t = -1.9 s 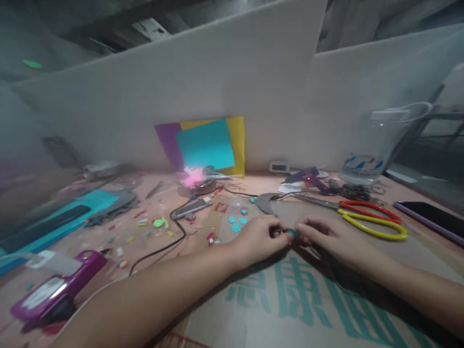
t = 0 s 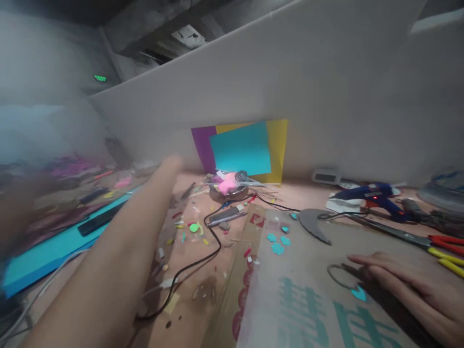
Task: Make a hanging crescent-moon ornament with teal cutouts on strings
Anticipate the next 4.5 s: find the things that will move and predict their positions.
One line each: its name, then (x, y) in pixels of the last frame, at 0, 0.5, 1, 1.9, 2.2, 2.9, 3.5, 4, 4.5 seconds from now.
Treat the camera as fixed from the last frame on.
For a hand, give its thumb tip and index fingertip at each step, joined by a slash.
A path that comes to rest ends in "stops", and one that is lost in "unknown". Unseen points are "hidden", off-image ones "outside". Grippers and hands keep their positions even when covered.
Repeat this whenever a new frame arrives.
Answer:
dark crescent-moon ornament with pink dots and dangling charms: hidden hidden (187, 138) (349, 168) (390, 146) outside outside outside outside

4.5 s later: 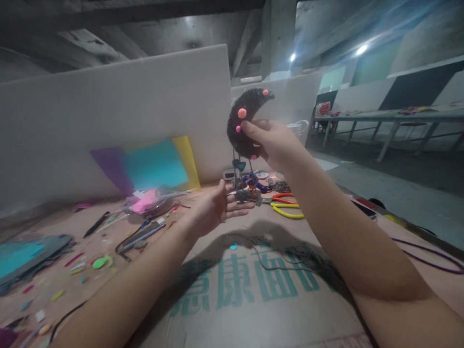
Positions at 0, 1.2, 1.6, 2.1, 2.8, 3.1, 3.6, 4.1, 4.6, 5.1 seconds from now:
dark crescent-moon ornament with pink dots and dangling charms: (243, 124) (242, 127) (244, 131) (215, 150) (211, 160) (209, 164) (185, 175) (190, 161) (199, 170) (193, 173)
left hand: (227, 179)/(247, 185) (236, 187)/(229, 180) (215, 175)/(209, 168) (162, 157)/(160, 150) (105, 142)/(97, 136) (119, 143)/(122, 138) (178, 159)/(183, 162) (180, 130)/(181, 128) (188, 132)/(190, 131) (184, 132)/(189, 138)
right hand: (239, 120)/(237, 131) (238, 123)/(239, 133) (239, 130)/(240, 137) (211, 149)/(211, 152) (207, 159)/(210, 159) (204, 162)/(206, 163) (187, 178)/(186, 177) (194, 164)/(191, 163) (201, 152)/(198, 156) (185, 145)/(186, 150)

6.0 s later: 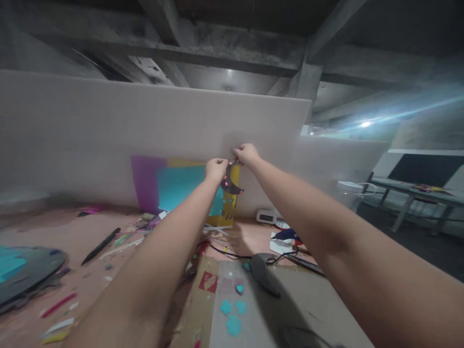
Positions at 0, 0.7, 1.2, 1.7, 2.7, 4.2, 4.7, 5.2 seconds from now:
dark crescent-moon ornament with pink dots and dangling charms: (228, 182) (221, 194) stops
left hand: (229, 161)/(227, 162) (219, 181)/(215, 180) (215, 194)/(214, 203) unknown
right hand: (231, 150)/(232, 154) (241, 177)/(240, 181) (284, 254)/(287, 267) (332, 336)/outside (232, 227)/(233, 226) (230, 232)/(233, 235) (242, 229)/(244, 232) (241, 229)/(248, 224)

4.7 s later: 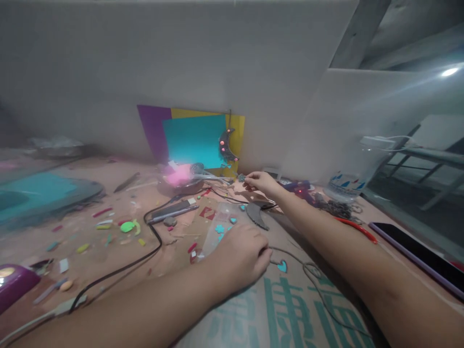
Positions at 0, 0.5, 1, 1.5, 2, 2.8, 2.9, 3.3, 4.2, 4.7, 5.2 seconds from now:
left hand: (270, 252)/(262, 255) (270, 252)/(263, 255) (270, 252)/(263, 255) (270, 252)/(263, 256) (270, 252)/(263, 256) (270, 253)/(264, 256) (271, 253)/(264, 256) (270, 253)/(263, 256) (269, 246)/(262, 252) (271, 261)/(271, 256) (270, 249)/(266, 253)
right hand: (243, 180)/(245, 182) (241, 178)/(249, 175) (250, 182)/(241, 178) (248, 179)/(247, 181) (248, 184)/(246, 185) (233, 178)/(235, 176) (236, 177)/(238, 175) (242, 189)/(242, 186) (310, 246)/(304, 244) (299, 258)/(292, 256) (304, 247)/(297, 247)

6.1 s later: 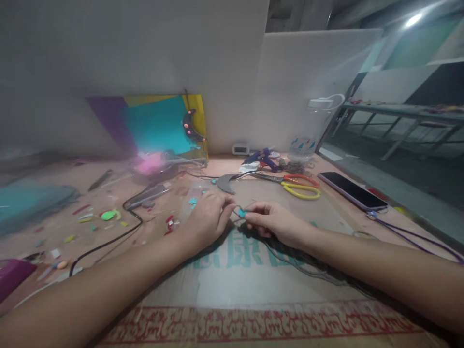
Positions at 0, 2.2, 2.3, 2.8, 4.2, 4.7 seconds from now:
left hand: (231, 206)/(232, 208) (177, 170)/(175, 164) (178, 169)/(176, 164) (201, 163)/(196, 160) (233, 194)/(239, 199) (240, 202)/(240, 213)
right hand: (242, 215)/(243, 218) (242, 213)/(248, 218) (242, 214)/(248, 219) (241, 214)/(248, 219) (247, 207)/(249, 215) (248, 206)/(252, 214)

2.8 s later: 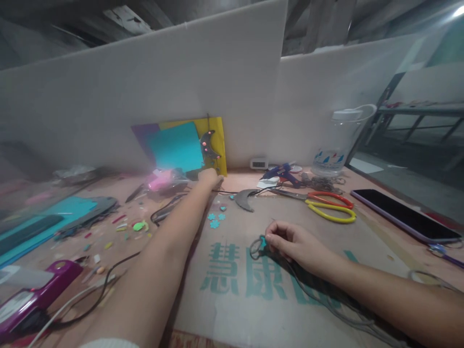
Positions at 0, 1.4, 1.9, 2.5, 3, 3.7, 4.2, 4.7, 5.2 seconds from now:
teal heart cutout on a gray string: (263, 243) (267, 236) (266, 233) (266, 237) (264, 232) (266, 235) stops
left hand: (220, 178)/(216, 174) (252, 213)/(258, 218) (259, 222)/(260, 234) (262, 231)/(259, 239) (260, 227)/(256, 237) (261, 230)/(256, 240) stops
right hand: (261, 236)/(269, 242) (267, 228)/(270, 237) (268, 227)/(272, 236) (270, 223)/(270, 235) (264, 237)/(266, 232) (267, 231)/(267, 236) stops

